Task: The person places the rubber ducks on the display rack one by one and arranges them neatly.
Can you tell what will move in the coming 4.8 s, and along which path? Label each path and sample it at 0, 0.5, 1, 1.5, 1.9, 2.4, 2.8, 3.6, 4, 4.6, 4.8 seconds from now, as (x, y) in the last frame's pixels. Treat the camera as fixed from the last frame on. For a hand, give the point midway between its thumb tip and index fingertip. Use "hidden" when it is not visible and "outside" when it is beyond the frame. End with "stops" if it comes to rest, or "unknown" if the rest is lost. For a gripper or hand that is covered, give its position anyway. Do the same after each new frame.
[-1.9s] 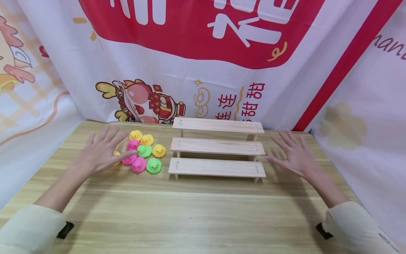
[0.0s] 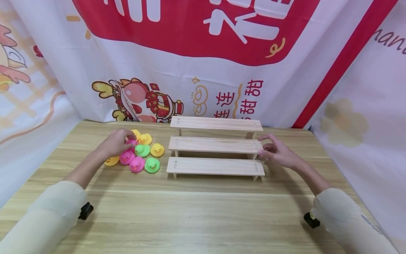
pink rubber duck: (131, 145) (131, 144) (131, 144) (132, 141) (135, 140) (140, 139) (147, 134) (156, 129) (160, 125) (171, 122) (177, 122)
left hand: (133, 143) (130, 143) (130, 142) (130, 139) (133, 141) (141, 139) (145, 134) (154, 128) (156, 123) (168, 121) (174, 121)

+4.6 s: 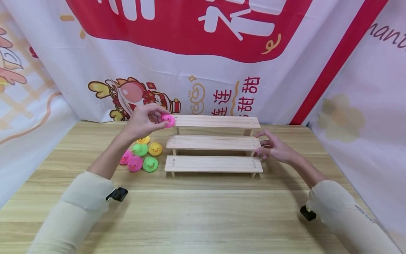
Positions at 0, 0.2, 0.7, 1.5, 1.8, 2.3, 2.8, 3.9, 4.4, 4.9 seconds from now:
pink rubber duck: (168, 121) (173, 120) (185, 120) (208, 120) (213, 120) (223, 120) (233, 121) (241, 121) stops
left hand: (165, 120) (171, 119) (183, 119) (206, 118) (211, 118) (222, 118) (232, 119) (240, 119) (243, 117) (243, 117)

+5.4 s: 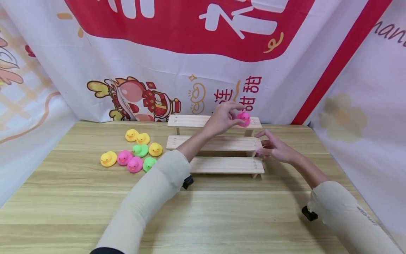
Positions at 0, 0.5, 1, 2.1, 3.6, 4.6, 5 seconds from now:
left hand: (242, 115) (223, 121) (202, 119) (147, 126) (131, 135) (131, 132) (131, 130)

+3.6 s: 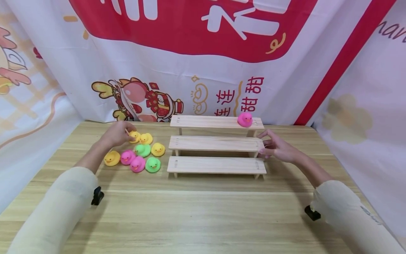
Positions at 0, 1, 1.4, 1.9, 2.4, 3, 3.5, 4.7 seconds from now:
yellow rubber duck: (134, 136) (136, 132) (136, 131) (145, 125) (156, 123) (162, 116) (176, 114) (202, 117)
left hand: (134, 135) (134, 132) (134, 130) (144, 125) (154, 122) (160, 115) (174, 112) (199, 115)

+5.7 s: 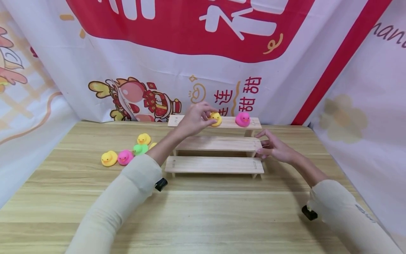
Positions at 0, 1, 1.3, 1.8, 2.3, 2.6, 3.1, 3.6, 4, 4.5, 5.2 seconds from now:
yellow rubber duck: (109, 159) (109, 159) (109, 159) (109, 159) (109, 159) (109, 159) (109, 159) (109, 159) (109, 159) (109, 157) (112, 148)
left hand: (214, 117) (217, 117) (217, 116) (199, 116) (170, 124) (154, 130) (131, 140) (112, 151) (109, 157) (108, 155) (111, 148)

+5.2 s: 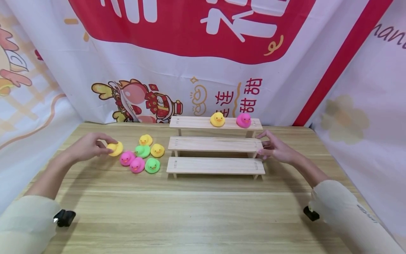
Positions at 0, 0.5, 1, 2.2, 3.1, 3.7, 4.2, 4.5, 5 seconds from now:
yellow rubber duck: (115, 148) (123, 143) (134, 138) (152, 123) (172, 114) (186, 117) (192, 119) stops
left hand: (114, 148) (122, 143) (132, 138) (151, 123) (171, 114) (185, 116) (192, 116) stops

